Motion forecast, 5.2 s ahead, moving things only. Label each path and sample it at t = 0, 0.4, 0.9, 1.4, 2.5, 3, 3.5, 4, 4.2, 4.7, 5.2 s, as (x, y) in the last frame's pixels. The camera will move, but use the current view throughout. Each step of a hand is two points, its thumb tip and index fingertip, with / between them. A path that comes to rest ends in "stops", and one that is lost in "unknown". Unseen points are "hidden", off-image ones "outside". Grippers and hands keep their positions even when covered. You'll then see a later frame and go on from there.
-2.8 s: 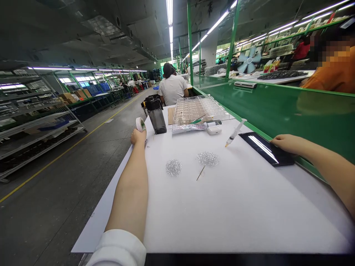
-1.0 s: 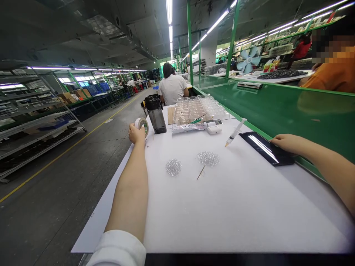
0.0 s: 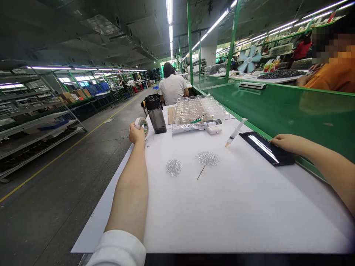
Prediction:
left hand: (141, 130)/(137, 124) (143, 132)/(140, 128) (142, 131)/(139, 126) (142, 129)/(140, 127) (144, 132)/(137, 127) (144, 132)/(141, 128) (143, 131)/(139, 128) (143, 131)/(138, 126) (144, 134)/(141, 130) (145, 133)/(142, 130) (145, 133)/(139, 128)

